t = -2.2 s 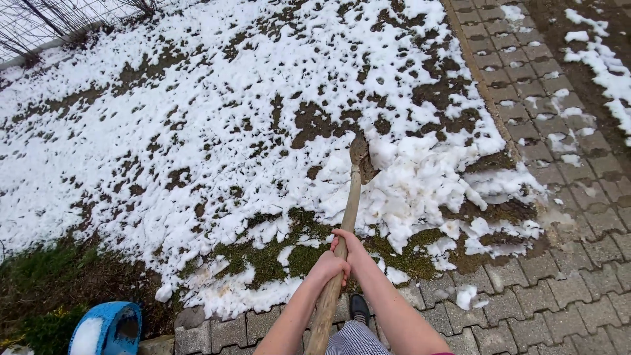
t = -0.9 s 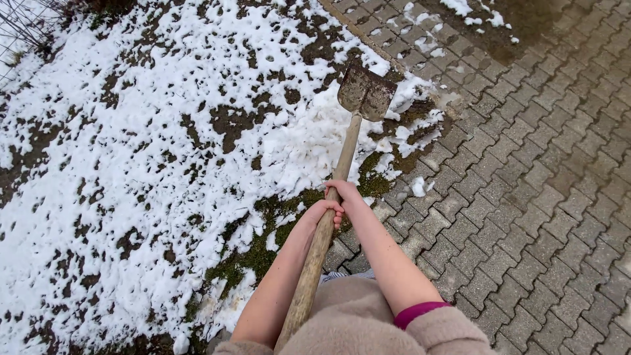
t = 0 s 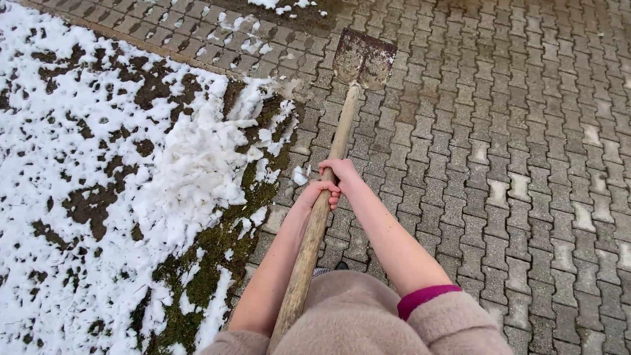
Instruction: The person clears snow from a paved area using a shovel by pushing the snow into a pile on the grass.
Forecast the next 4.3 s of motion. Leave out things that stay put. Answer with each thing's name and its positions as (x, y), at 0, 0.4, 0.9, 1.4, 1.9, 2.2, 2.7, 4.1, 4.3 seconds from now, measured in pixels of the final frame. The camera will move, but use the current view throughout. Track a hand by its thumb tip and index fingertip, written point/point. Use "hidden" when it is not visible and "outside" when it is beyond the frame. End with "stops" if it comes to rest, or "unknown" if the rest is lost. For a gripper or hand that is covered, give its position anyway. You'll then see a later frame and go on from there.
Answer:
wooden-handled metal shovel: (340, 141) (399, 126) (439, 86) (498, 72) (553, 48) (565, 40) (613, 18) outside outside
left hand: (339, 189)/(338, 187) (390, 167)/(388, 166) (425, 116)/(423, 117) (488, 99)/(484, 100) (551, 71)/(546, 72) (564, 57)/(559, 60) (609, 32)/(603, 37) outside outside
right hand: (319, 165)/(321, 171) (373, 146)/(376, 150) (411, 102)/(412, 107) (470, 90)/(471, 93) (520, 70)/(520, 74) (535, 58)/(534, 65) (580, 34)/(578, 43) outside outside

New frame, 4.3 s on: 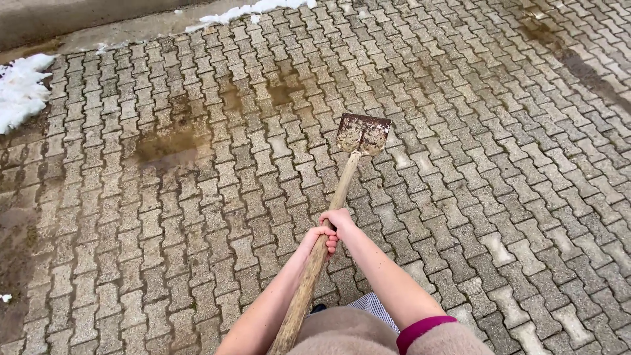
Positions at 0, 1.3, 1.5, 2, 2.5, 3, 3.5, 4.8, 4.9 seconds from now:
wooden-handled metal shovel: (340, 194) (415, 68) (426, 49) (461, 22) outside outside outside outside outside
left hand: (335, 234)/(336, 234) (416, 88)/(416, 91) (425, 70)/(425, 73) (465, 38)/(464, 41) (481, 7)/(479, 11) outside outside outside outside
right hand: (320, 221)/(327, 217) (397, 92)/(400, 94) (408, 72)/(410, 76) (443, 46)/(445, 50) (462, 15)/(462, 20) outside outside outside outside

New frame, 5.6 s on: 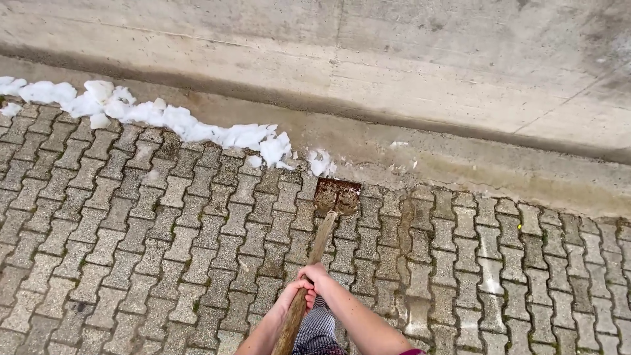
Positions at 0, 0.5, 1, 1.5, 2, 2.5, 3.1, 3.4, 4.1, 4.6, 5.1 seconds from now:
wooden-handled metal shovel: (318, 249) (340, 230) (369, 240) (382, 240) (383, 230) (382, 210) (379, 197) (376, 191) (369, 181) (354, 180) (331, 174)
clump of white snow: (320, 162) (320, 162) (320, 162) (320, 162) (320, 162) (346, 151) (345, 146) (343, 141) (335, 138) (310, 136) (290, 134)
left hand: (314, 287)/(311, 291) (350, 274)/(348, 271) (405, 280)/(400, 278) (419, 277)/(415, 273) (420, 261)/(416, 259) (420, 236)/(418, 235) (415, 223)/(411, 221) (414, 214)/(411, 214) (404, 202)/(399, 203) (389, 197)/(386, 197) (365, 190)/(361, 190)
right hand: (299, 277)/(305, 269) (330, 259)/(330, 255) (376, 271)/(375, 267) (390, 269)/(389, 267) (392, 257)/(392, 256) (392, 237)/(390, 233) (390, 222)/(388, 219) (389, 216)/(387, 213) (382, 204)/(380, 199) (368, 201)/(366, 196) (345, 195)/(341, 192)

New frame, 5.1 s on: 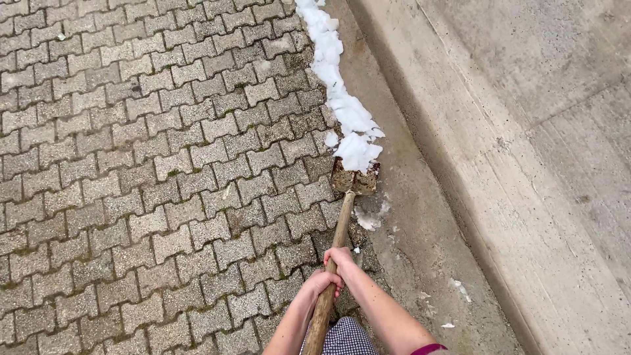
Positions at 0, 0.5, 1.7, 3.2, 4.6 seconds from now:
wooden-handled metal shovel: (341, 232) (347, 213) (367, 188) (370, 165) (434, 286)
clump of white snow: (357, 154) (358, 146) (363, 132) (359, 117) (397, 156)
left hand: (342, 287)/(340, 281) (352, 269)/(350, 264) (380, 234)/(373, 229) (390, 210)/(388, 210) outside
right hand: (325, 263)/(327, 257) (334, 245)/(335, 241) (357, 220)/(359, 214) (366, 198)/(366, 193) (416, 336)/(422, 339)

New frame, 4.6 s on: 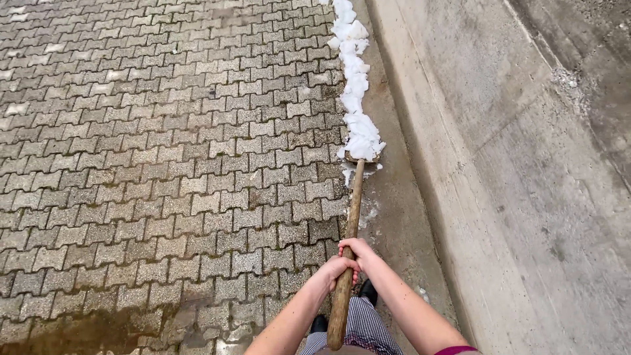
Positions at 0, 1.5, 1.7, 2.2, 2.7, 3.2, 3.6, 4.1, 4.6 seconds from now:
wooden-handled metal shovel: (354, 212) (424, 222) (428, 226) (426, 230) (424, 219) (426, 220) (421, 215) (415, 196) (414, 164)
clump of white snow: (363, 144) (413, 155) (415, 155) (415, 156) (412, 150) (413, 147) (411, 147) (408, 128) (400, 99)
left hand: (358, 272)/(358, 268) (458, 294)/(450, 289) (461, 309)/(458, 303) (457, 319)/(455, 312) (460, 298)/(450, 290) (462, 306)/(454, 296) (450, 295)/(443, 289) (439, 268)/(431, 261) (441, 231)/(438, 225)
right hand: (339, 245)/(341, 246) (415, 259)/(423, 264) (419, 271)/(428, 271) (416, 278)/(423, 277) (419, 267)/(424, 269) (423, 270)/(429, 269) (414, 260)/(419, 259) (407, 240)/(412, 244) (408, 209)/(413, 208)

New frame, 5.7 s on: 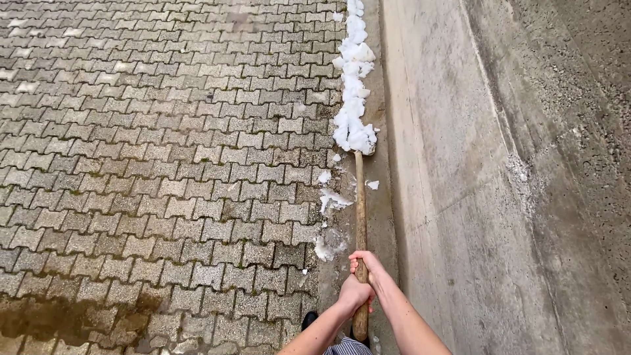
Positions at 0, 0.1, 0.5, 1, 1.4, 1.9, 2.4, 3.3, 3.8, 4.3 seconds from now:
wooden-handled metal shovel: (361, 211) (361, 210) (364, 204) (368, 204) (370, 203) (360, 199) (333, 192) (342, 137) (345, 135) (336, 135)
clump of white snow: (355, 136) (355, 138) (358, 134) (358, 134) (358, 132) (354, 131) (343, 126) (351, 94) (351, 97) (346, 102)
left hand: (368, 298)/(367, 288) (369, 292)/(368, 286) (374, 282)/(372, 276) (381, 284)/(380, 277) (385, 285)/(387, 278) (366, 273)/(370, 269) (328, 256)/(327, 248) (341, 173)/(338, 176) (347, 161)/(344, 161) (333, 161)/(332, 161)
right hand: (349, 258)/(357, 258) (349, 256)/(355, 255) (352, 250)/(355, 251) (358, 247)/(367, 246) (363, 247)/(372, 247) (349, 237)/(357, 238) (314, 221)/(312, 233) (333, 151)/(332, 157) (337, 144)/(337, 149) (322, 148)/(327, 147)

